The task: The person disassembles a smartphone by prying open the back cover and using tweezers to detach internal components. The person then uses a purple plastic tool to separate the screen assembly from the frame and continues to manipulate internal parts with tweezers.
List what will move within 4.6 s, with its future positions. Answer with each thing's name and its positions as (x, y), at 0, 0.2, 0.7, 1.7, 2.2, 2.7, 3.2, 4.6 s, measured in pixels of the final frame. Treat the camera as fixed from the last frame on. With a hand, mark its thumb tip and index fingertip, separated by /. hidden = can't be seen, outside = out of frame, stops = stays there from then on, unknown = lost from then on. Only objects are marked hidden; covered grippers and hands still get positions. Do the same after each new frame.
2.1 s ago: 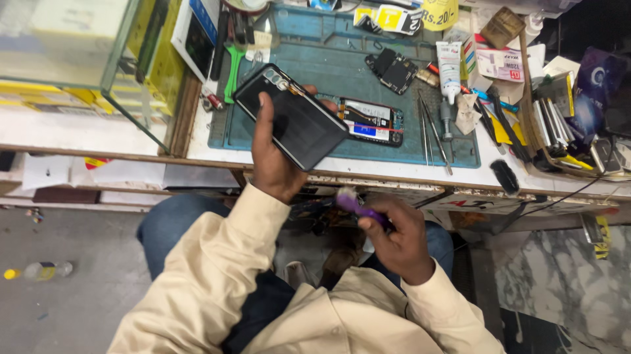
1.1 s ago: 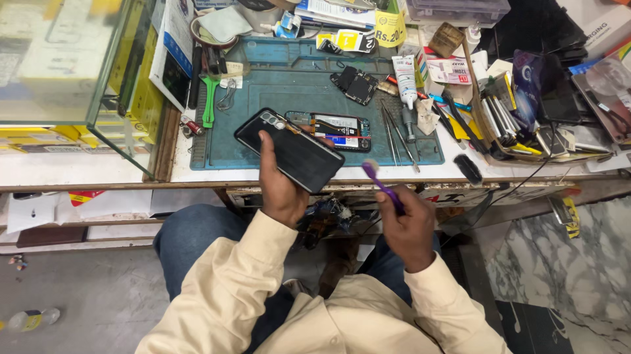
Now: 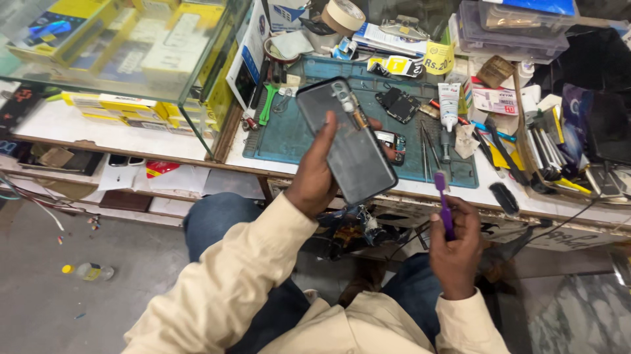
black phone back cover: (346, 141) (341, 123) (322, 118) (321, 145) (321, 150) (322, 152) stops
purple toothbrush: (446, 209) (467, 191) (491, 114) (462, 115) (458, 119) (454, 120) (458, 126) (457, 132)
left hand: (327, 114)/(375, 126) (327, 96)/(368, 110) (308, 102)/(347, 103) (327, 136)/(347, 132) (331, 146)/(347, 139) (335, 150)/(349, 142) (338, 153)/(351, 143) (341, 161)/(352, 145)
right hand: (435, 214)/(450, 198) (455, 200)/(476, 185) (486, 144)/(499, 124) (476, 149)/(477, 131) (476, 149)/(473, 135) (468, 147)/(467, 139) (471, 148)/(468, 141) (424, 165)/(437, 164)

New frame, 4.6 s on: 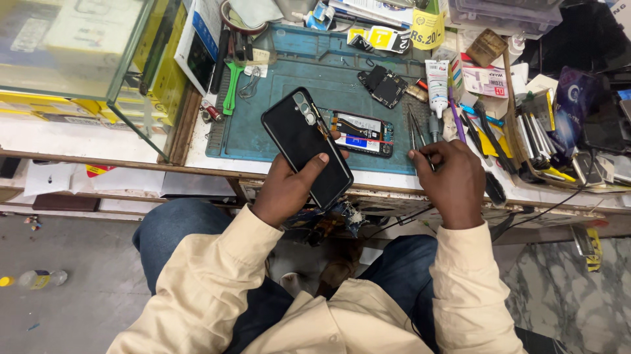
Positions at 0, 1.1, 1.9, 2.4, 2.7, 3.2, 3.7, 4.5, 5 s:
black phone back cover: (308, 148) (302, 148) (302, 146) (300, 145) (290, 138) (267, 134) (260, 124) (266, 112) (300, 107)
silver metal tweezers: (413, 141) (450, 174) (439, 172) (454, 171) (441, 162) (412, 157) (403, 146) (390, 145) (404, 149)
opened smartphone body with exposed battery: (355, 134) (355, 134) (355, 134) (355, 134) (355, 134) (349, 133) (340, 126) (337, 119) (352, 120)
left hand: (325, 156)/(336, 137) (322, 157)/(333, 138) (321, 154)/(331, 139) (318, 153)/(328, 137) (310, 145)/(318, 125) (254, 122)/(300, 115) (253, 113)/(290, 105) (269, 102)/(295, 92) (311, 99)/(331, 96)
right hand: (411, 155)/(424, 153) (422, 177)/(424, 166) (412, 173)/(416, 167) (435, 169)/(438, 163) (429, 157)/(429, 155) (378, 159)/(399, 144) (369, 148)/(390, 133) (368, 140)/(380, 131) (397, 133)/(393, 121)

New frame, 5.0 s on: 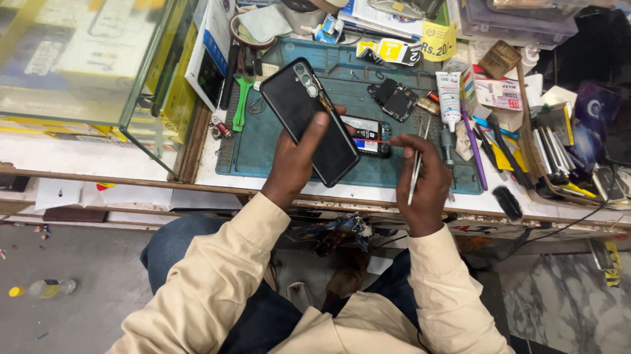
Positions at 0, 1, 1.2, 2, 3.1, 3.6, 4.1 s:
black phone back cover: (310, 122) (319, 136) (326, 138) stops
silver metal tweezers: (417, 164) (423, 178) (416, 187) (406, 190) (403, 189) stops
left hand: (321, 115)/(341, 110) (339, 153)/(346, 130) (341, 157)/(347, 140) (343, 155)/(339, 155) (341, 156)/(342, 147) (339, 156)/(337, 155) (339, 156)/(339, 155)
right hand: (409, 147)/(405, 136) (396, 162)/(393, 152) (385, 173)/(382, 167) (376, 181)/(374, 169) stops

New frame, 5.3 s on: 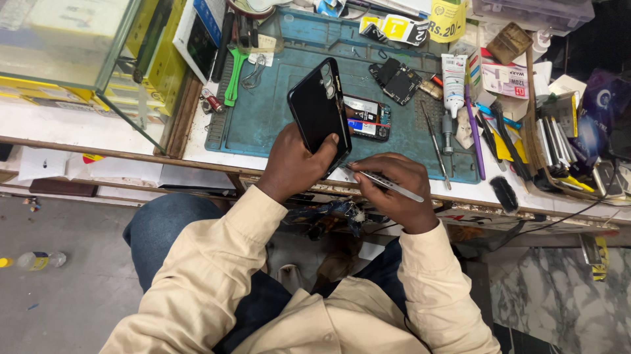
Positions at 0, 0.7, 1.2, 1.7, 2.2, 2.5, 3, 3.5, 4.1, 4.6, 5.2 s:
black phone back cover: (319, 115) (331, 119) (330, 117) (330, 117) (330, 121) (330, 121) (328, 122) (329, 121) (327, 119) (300, 113) (344, 140)
silver metal tweezers: (386, 183) (385, 180) (382, 183) (396, 177) (384, 181) (381, 184) (385, 183) (384, 185) (389, 178) (425, 162) (418, 170)
left hand: (334, 138)/(337, 131) (331, 149)/(335, 137) (321, 143)/(326, 140) (321, 146)/(328, 135) (322, 149)/(345, 130) (320, 151)/(346, 132) (319, 147)/(348, 131) (320, 146)/(348, 131) (312, 145)/(331, 136) (254, 97)/(335, 96) (357, 150)/(364, 136)
right hand: (355, 176)/(357, 168) (355, 177)/(361, 168) (353, 178)/(360, 171) (369, 175)/(370, 167) (355, 176)/(355, 174) (350, 180)/(352, 176) (355, 176)/(357, 174) (355, 178)/(355, 175) (361, 166)/(364, 165) (422, 154)/(406, 146) (394, 178)/(395, 166)

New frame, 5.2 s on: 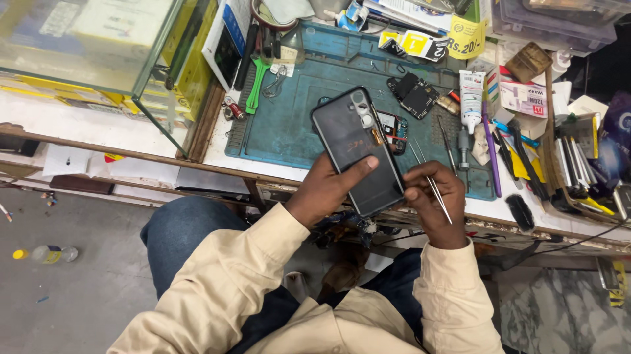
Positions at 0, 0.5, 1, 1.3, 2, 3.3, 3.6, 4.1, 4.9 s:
black phone back cover: (359, 151) (361, 152) (358, 151) (360, 149) (365, 157) (363, 161) (364, 159) (368, 154) (362, 173)
silver metal tweezers: (432, 184) (435, 187) (431, 188) (433, 187) (454, 175) (450, 175) (451, 173) (455, 172) (451, 179)
left hand: (372, 162)/(379, 148) (373, 169)/(376, 157) (363, 164)/(364, 141) (362, 161)/(364, 138) (336, 141)/(333, 108) (335, 145)/(334, 107) (345, 160)/(337, 106) (357, 171)/(339, 98) (343, 151)/(347, 139)
right hand: (407, 191)/(409, 179) (399, 185)/(412, 185) (395, 187)/(408, 184) (396, 185)/(409, 183) (419, 161)/(437, 154) (418, 167)/(433, 156) (420, 165)/(433, 154) (423, 162)/(439, 152) (414, 172)/(433, 165)

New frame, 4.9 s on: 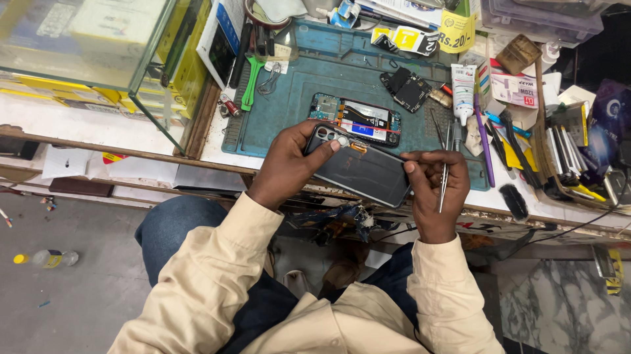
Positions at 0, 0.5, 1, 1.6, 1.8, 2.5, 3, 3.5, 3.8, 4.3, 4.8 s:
black phone back cover: (358, 166) (356, 171) (354, 173) (353, 174) (353, 173) (355, 174) (353, 175) (352, 174) (352, 175) (351, 174) (354, 187)
left hand: (338, 145)/(342, 134) (334, 147)/(339, 143) (332, 145)/(336, 143) (331, 147)/(337, 144) (331, 147)/(338, 143) (332, 147)/(339, 143) (332, 147)/(338, 144) (332, 148)/(331, 146) (330, 147)/(329, 147) (329, 149)/(334, 147) (331, 174)/(351, 158)
right hand: (409, 165)/(427, 157) (406, 169)/(423, 164) (403, 170)/(419, 163) (402, 170)/(417, 164) stops

